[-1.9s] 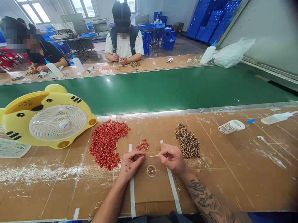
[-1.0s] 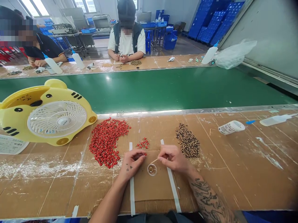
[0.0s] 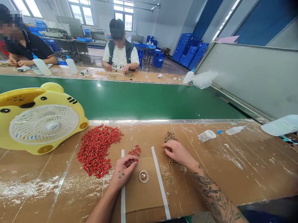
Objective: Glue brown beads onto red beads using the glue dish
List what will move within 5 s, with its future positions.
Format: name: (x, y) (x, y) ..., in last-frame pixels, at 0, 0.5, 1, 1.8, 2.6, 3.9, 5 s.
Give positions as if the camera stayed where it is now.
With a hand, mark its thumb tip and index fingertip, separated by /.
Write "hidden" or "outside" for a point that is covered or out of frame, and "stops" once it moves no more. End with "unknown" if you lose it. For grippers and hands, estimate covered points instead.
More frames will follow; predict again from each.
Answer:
thin wooden glue stick: (145, 177) (145, 177) (145, 177) (145, 177) (145, 177) (145, 175) (146, 165)
red bead: (137, 160) (137, 160) (138, 161) (139, 162) (133, 156) hidden hidden
brown bead: (163, 148) (142, 159) (139, 162) (140, 162) hidden hidden hidden
left hand: (138, 163)/(138, 160) (137, 163)/(138, 160) (137, 163)/(140, 162) (139, 165)/(139, 166) (133, 159)/(135, 160) (112, 159)/(115, 163) (137, 164)/(137, 163)
right hand: (166, 149)/(163, 151) (142, 160)/(142, 159) (140, 162)/(140, 162) (140, 162)/(139, 163) (146, 154)/(143, 153) (147, 173)/(147, 176) (151, 163)/(152, 167)

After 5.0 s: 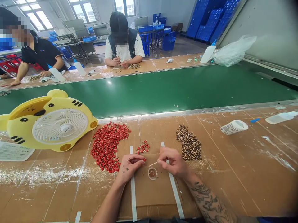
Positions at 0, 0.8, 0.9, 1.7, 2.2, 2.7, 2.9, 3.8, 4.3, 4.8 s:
thin wooden glue stick: (154, 164) (151, 159) (151, 159) (153, 173) stops
brown bead: hidden hidden hidden hidden hidden hidden (176, 146) (145, 158) stops
right hand: (159, 162)/(160, 166) (156, 157)/(157, 162) (156, 157)/(157, 162) (185, 148)/(182, 150) (180, 146)/(180, 150) (180, 146)/(180, 151) (180, 147)/(180, 152) (145, 160)/(146, 158) (145, 160)/(145, 161) (145, 160)/(145, 162)

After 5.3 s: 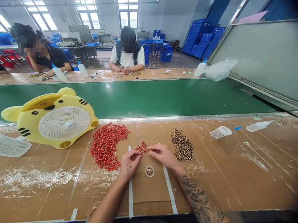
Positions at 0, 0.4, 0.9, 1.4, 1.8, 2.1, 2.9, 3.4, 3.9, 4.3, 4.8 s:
thin wooden glue stick: (150, 170) (150, 170) (151, 169) (150, 169) (152, 169) (151, 169) (149, 156) (154, 168) (150, 170) stops
brown bead: hidden hidden hidden hidden hidden hidden hidden hidden hidden (170, 148) (164, 148)
left hand: (140, 156)/(142, 156) (137, 148)/(141, 149) (119, 159)/(123, 162) (115, 159)/(119, 161) (138, 157)/(137, 155) (143, 157)/(140, 156) (145, 160)/(143, 158) (144, 160)/(143, 158) (143, 157)/(142, 156) stops
right hand: (150, 153)/(147, 151) (155, 155)/(153, 155) (150, 166)/(152, 168) (151, 167)/(151, 169) (151, 166)/(154, 170) (152, 167)/(156, 171) (155, 153)/(155, 159) (156, 164)/(159, 166) (177, 151)/(176, 154) (172, 149)/(171, 152) (167, 148)/(166, 152)

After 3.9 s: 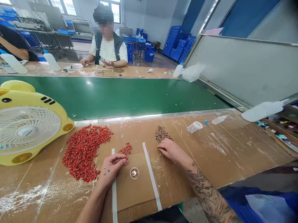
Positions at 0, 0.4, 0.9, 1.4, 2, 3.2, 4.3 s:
brown bead: hidden (154, 146) (148, 146) (146, 147) (128, 156) (128, 158) hidden
left hand: (127, 159)/(126, 158) (127, 159)/(126, 158) (127, 159)/(126, 158) (128, 160)/(127, 158) (126, 159)/(126, 158) (127, 160)/(128, 159) (96, 182)/(100, 178)
right hand: (160, 148)/(159, 151) (156, 147)/(155, 150) (151, 146)/(151, 150) (148, 147)/(145, 149) (128, 156)/(127, 157) (128, 159)/(127, 160) (139, 168)/(137, 169)

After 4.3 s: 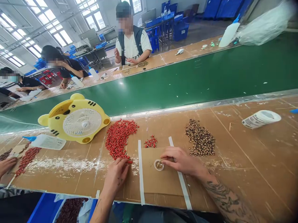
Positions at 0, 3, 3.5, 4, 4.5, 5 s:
thin wooden glue stick: (161, 162) hidden hidden (161, 160) (159, 151) (158, 151)
right hand: (163, 161)/(162, 161) (157, 159)/(160, 159) (158, 162)/(163, 161) (163, 159)/(166, 161) (165, 149)/(166, 154) (165, 150)/(167, 155)

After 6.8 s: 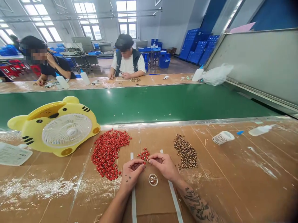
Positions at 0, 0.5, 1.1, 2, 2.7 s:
left hand: (146, 165)/(145, 163) (146, 165)/(147, 165) (146, 167)/(148, 167) (141, 162)/(144, 163) (117, 172)/(120, 169)
right hand: (149, 160)/(148, 160) (148, 163)/(147, 165) (148, 165)/(147, 167) (159, 157)/(157, 158) (157, 178)/(156, 178)

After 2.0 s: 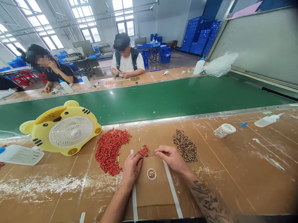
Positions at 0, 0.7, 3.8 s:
left hand: (141, 159)/(143, 159) (118, 168)/(121, 165) (145, 159)/(145, 156)
right hand: (156, 153)/(154, 154) (155, 173)/(154, 173) (158, 169)/(161, 172)

